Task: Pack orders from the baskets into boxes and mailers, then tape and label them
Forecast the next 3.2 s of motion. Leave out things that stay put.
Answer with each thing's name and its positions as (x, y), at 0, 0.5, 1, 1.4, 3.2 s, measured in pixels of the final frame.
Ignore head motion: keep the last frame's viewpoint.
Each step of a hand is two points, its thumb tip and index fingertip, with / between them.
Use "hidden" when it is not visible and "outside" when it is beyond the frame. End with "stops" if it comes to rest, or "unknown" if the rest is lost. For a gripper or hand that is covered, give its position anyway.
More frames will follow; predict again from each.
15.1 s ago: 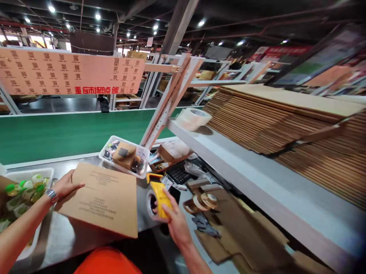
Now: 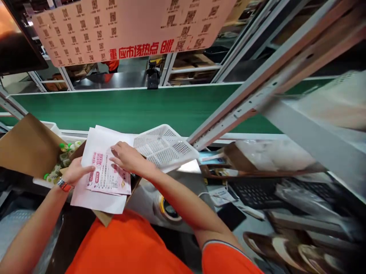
stack of white and pink leaflets: (104, 170) (105, 174) (103, 175) (76, 151) (110, 153)
left hand: (98, 169)/(97, 161) (96, 170)/(99, 163) (95, 170)/(96, 165) (67, 160)/(71, 156) (101, 167)/(105, 166)
right hand: (111, 159)/(111, 152) (111, 161)/(113, 159) unknown

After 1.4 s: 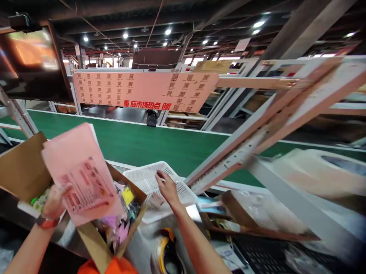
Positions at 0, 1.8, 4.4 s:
stack of white and pink leaflets: (82, 175) (114, 184) (114, 194)
left hand: (73, 183)/(75, 180) (103, 197)/(106, 197) (111, 202)/(110, 185)
right hand: (157, 177)/(155, 174) (122, 195)/(122, 191) (119, 198)/(120, 188)

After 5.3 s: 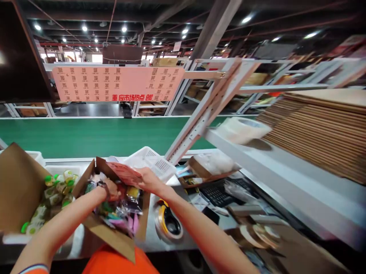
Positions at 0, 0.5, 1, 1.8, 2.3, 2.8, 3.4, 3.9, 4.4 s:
brown cardboard box: (113, 212) (113, 212) (113, 212) (113, 212) (113, 212) (113, 212) (109, 202) (110, 202) (115, 195)
stack of white and pink leaflets: (126, 174) (110, 178) (117, 182) (112, 179) (109, 178) (111, 177) hidden hidden hidden
bunch of colorful bagged goods: (120, 207) (118, 204) (116, 207) (113, 205) (111, 203) (111, 199) (108, 193) (109, 181) (109, 181)
right hand: (127, 181)/(124, 179) (116, 181)/(116, 181) (122, 186)/(123, 185) unknown

